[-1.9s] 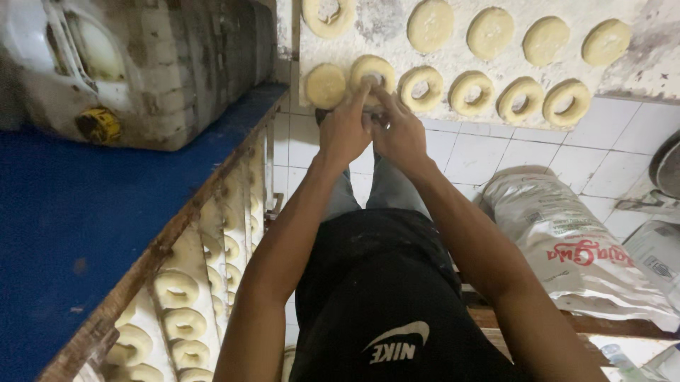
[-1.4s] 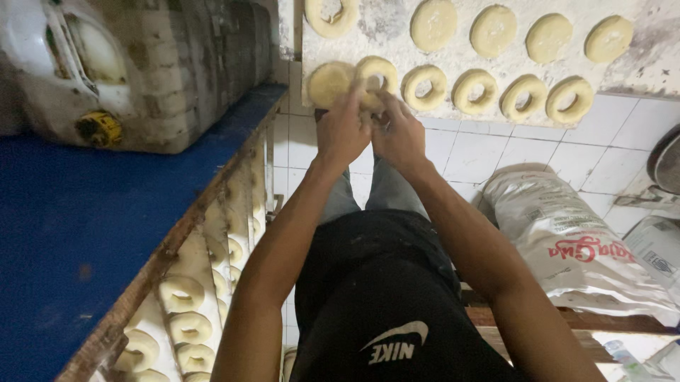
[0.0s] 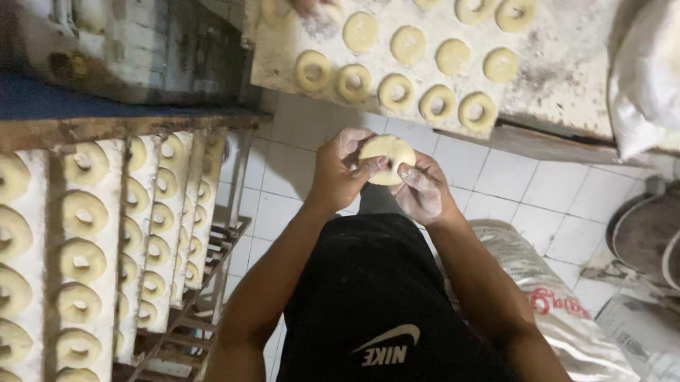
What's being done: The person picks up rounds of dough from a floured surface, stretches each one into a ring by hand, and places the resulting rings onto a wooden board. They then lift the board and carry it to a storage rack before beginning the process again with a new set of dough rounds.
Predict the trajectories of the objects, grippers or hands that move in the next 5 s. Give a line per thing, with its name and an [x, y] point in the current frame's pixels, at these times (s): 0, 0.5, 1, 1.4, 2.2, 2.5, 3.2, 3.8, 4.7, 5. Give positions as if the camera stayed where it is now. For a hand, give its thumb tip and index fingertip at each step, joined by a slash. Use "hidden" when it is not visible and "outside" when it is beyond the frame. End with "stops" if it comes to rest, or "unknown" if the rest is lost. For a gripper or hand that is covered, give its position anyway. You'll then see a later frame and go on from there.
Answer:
pale dough round shaped into a ring: [387, 159] [315, 257] [302, 292] [354, 244] [403, 180] [350, 197] [284, 241] [328, 220] [351, 222] [298, 268]
left hand: [385, 160]/[376, 134] [308, 258]/[303, 247] [277, 265]/[298, 247] [323, 241]/[345, 206] [375, 171]/[382, 153] [324, 170]/[349, 164] [261, 207]/[300, 209] [313, 177]/[343, 176] [325, 184]/[349, 179] [279, 219]/[306, 211]
right hand: [408, 172]/[389, 158] [322, 260]/[326, 250] [339, 307]/[315, 266] [392, 259]/[370, 210] [450, 168]/[429, 150] [392, 203]/[375, 175] [353, 237]/[339, 207] [368, 229]/[348, 200] [399, 206]/[378, 193] [361, 261]/[351, 225]

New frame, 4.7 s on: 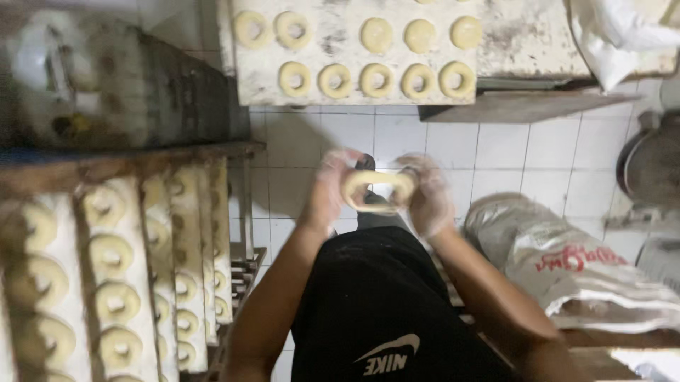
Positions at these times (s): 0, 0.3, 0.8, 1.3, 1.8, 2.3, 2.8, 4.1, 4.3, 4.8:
pale dough round shaped into a ring: [378, 191] [344, 233] [306, 254] [338, 186] [304, 148] [278, 84] [271, 71] stops
pale dough round shaped into a ring: [420, 36] [420, 36] [420, 36] [420, 36] [420, 36] [420, 36] [420, 36] [408, 75] [398, 98] [331, 216]
left hand: [346, 163]/[367, 157] [308, 204]/[332, 195] [277, 214]/[306, 203] [305, 158]/[326, 152] [300, 142]/[296, 125] [279, 115]/[264, 102] [268, 103]/[256, 76] [397, 86]/[378, 58] [404, 97]/[385, 65] [329, 222]/[313, 194]
right hand: [421, 173]/[397, 168] [397, 224]/[378, 196] [338, 249]/[320, 228] [365, 178]/[356, 166] [326, 164]/[324, 160] [304, 122]/[310, 114] [284, 116]/[285, 81] [416, 73]/[428, 55] [411, 99]/[417, 77] [340, 229]/[329, 208]

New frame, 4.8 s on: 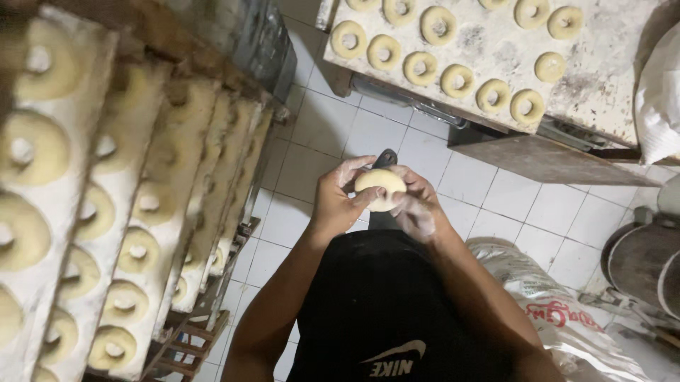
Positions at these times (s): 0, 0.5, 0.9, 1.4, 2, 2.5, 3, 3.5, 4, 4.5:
pale dough round shaped into a ring: [379, 188] [382, 185] [443, 149] [473, 116] [461, 155] [391, 204] [406, 192] [492, 139] [513, 120] [492, 93]
left hand: [384, 191]/[375, 159] [379, 183]/[377, 159] [432, 137]/[444, 123] [472, 95]/[473, 89] [440, 141]/[449, 131] [377, 185]/[397, 168] [380, 160]/[407, 154] [464, 90]/[474, 106] [484, 78]/[493, 92] [478, 60]/[484, 78]
right hand: [397, 198]/[388, 176] [392, 195]/[396, 185] [490, 146]/[470, 127] [519, 121]/[481, 108] [529, 162]/[497, 128] [432, 223]/[411, 190] [462, 191]/[432, 175] [566, 132]/[526, 115] [584, 107]/[549, 97] [550, 90]/[521, 87]

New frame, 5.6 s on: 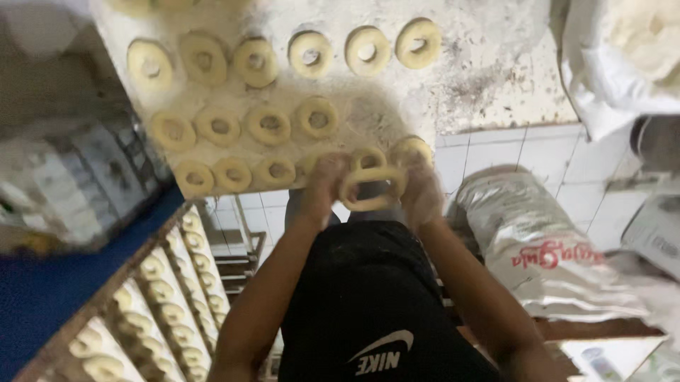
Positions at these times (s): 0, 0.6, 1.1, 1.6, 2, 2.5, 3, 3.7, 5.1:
pale dough round shaped into a ring: [194, 178] [194, 178] [194, 178] [194, 178] [194, 178] [194, 178] [189, 182] [188, 187] [175, 224]
pale dough round shaped into a ring: [372, 188] [371, 187] [365, 119] [369, 107] [370, 100] [370, 100] [378, 101] [376, 104] [394, 112]
pale dough ring: [233, 174] [233, 174] [233, 174] [233, 174] [233, 174] [233, 174] [227, 179] [227, 185] [222, 219]
floured wooden board: [282, 74] [282, 74] [282, 74] [282, 74] [282, 74] [291, 61] [296, 60] [297, 57] [302, 69]
left hand: [326, 158]/[343, 154] [365, 183]/[369, 172] [329, 183]/[315, 161] [361, 109]/[356, 84] [360, 108]/[347, 73] [169, 151]/[176, 149] [182, 135]/[185, 139] [184, 146]/[188, 150] [140, 198]/[172, 167]
right hand: [418, 161]/[389, 160] [383, 181]/[382, 166] [375, 209]/[383, 193] [376, 108]/[390, 96] [388, 105]/[396, 92] [449, 131]/[443, 130] [454, 129]/[450, 118] [446, 134]/[442, 132] [479, 136]/[472, 135]

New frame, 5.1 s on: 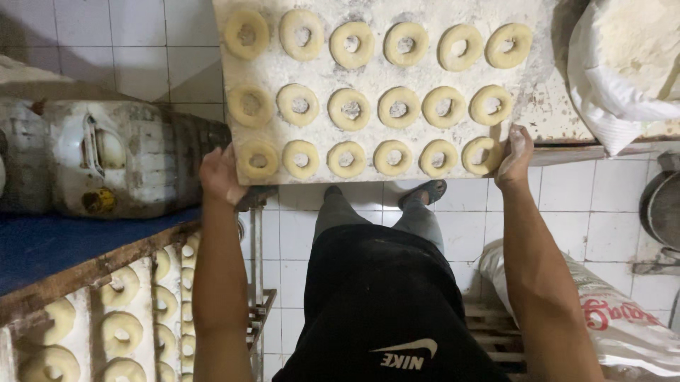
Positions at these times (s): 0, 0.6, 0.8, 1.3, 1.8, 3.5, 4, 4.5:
pale dough round shaped into a ring: [257, 160] [260, 169] [268, 173] [243, 167] [203, 185] [228, 135] [239, 117] [214, 160]
pale dough round shaped into a ring: [443, 107] [438, 114] [438, 110] [451, 89] [493, 68] outside outside [542, 22]
pale dough ring: [301, 159] [302, 168] [308, 171] [292, 162] [268, 177] [297, 104] [311, 88] [284, 152]
floured wooden board: [377, 64] [370, 66] [369, 76] [368, 69] [378, 68] outside outside outside
left hand: [222, 151]/[251, 137] [298, 170]/[314, 140] [306, 178]/[321, 138] [331, 147]/[364, 122] [266, 158]/[305, 118] unknown
right hand: [515, 128]/[508, 131] [509, 133]/[497, 138] [512, 126]/[502, 128] [535, 111]/[520, 119] [604, 110]/[587, 115] outside/[617, 43] outside/[633, 38] outside/[635, 48]

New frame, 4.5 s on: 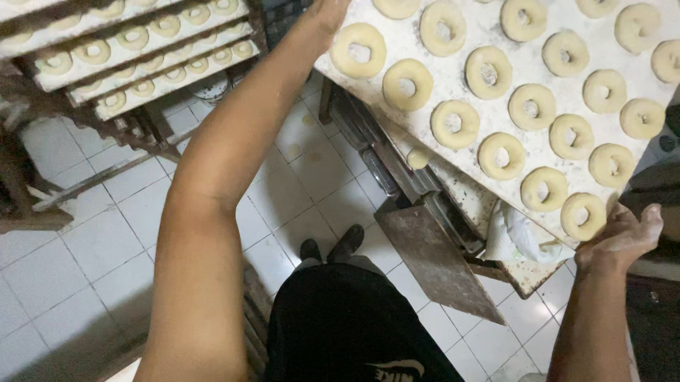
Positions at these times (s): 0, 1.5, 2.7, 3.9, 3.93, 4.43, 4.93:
pale dough round shaped into a ring: [358, 51] [238, 309] [211, 336] [234, 322] [230, 315] [196, 189] [186, 238]
pale dough round shaped into a ring: [571, 138] [367, 213] [374, 225] [394, 203] [391, 200] [356, 99] [313, 137]
pale dough ring: [407, 85] [274, 297] [255, 322] [280, 304] [275, 299] [242, 177] [225, 222]
floured wooden board: [521, 64] [299, 191] [288, 175] [315, 158] [313, 156] [305, 126] [268, 163]
left hand: outside [201, 293]/[208, 288] [150, 338]/[168, 313] [173, 300]/[197, 280] [168, 295]/[195, 278] [108, 168]/[166, 146] [177, 264]/[182, 253]
right hand: [657, 212]/[602, 191] [421, 204]/[415, 212] [449, 230]/[438, 227] [472, 197]/[458, 206] [469, 194]/[456, 203] [434, 148]/[424, 150] [378, 168]/[369, 161]

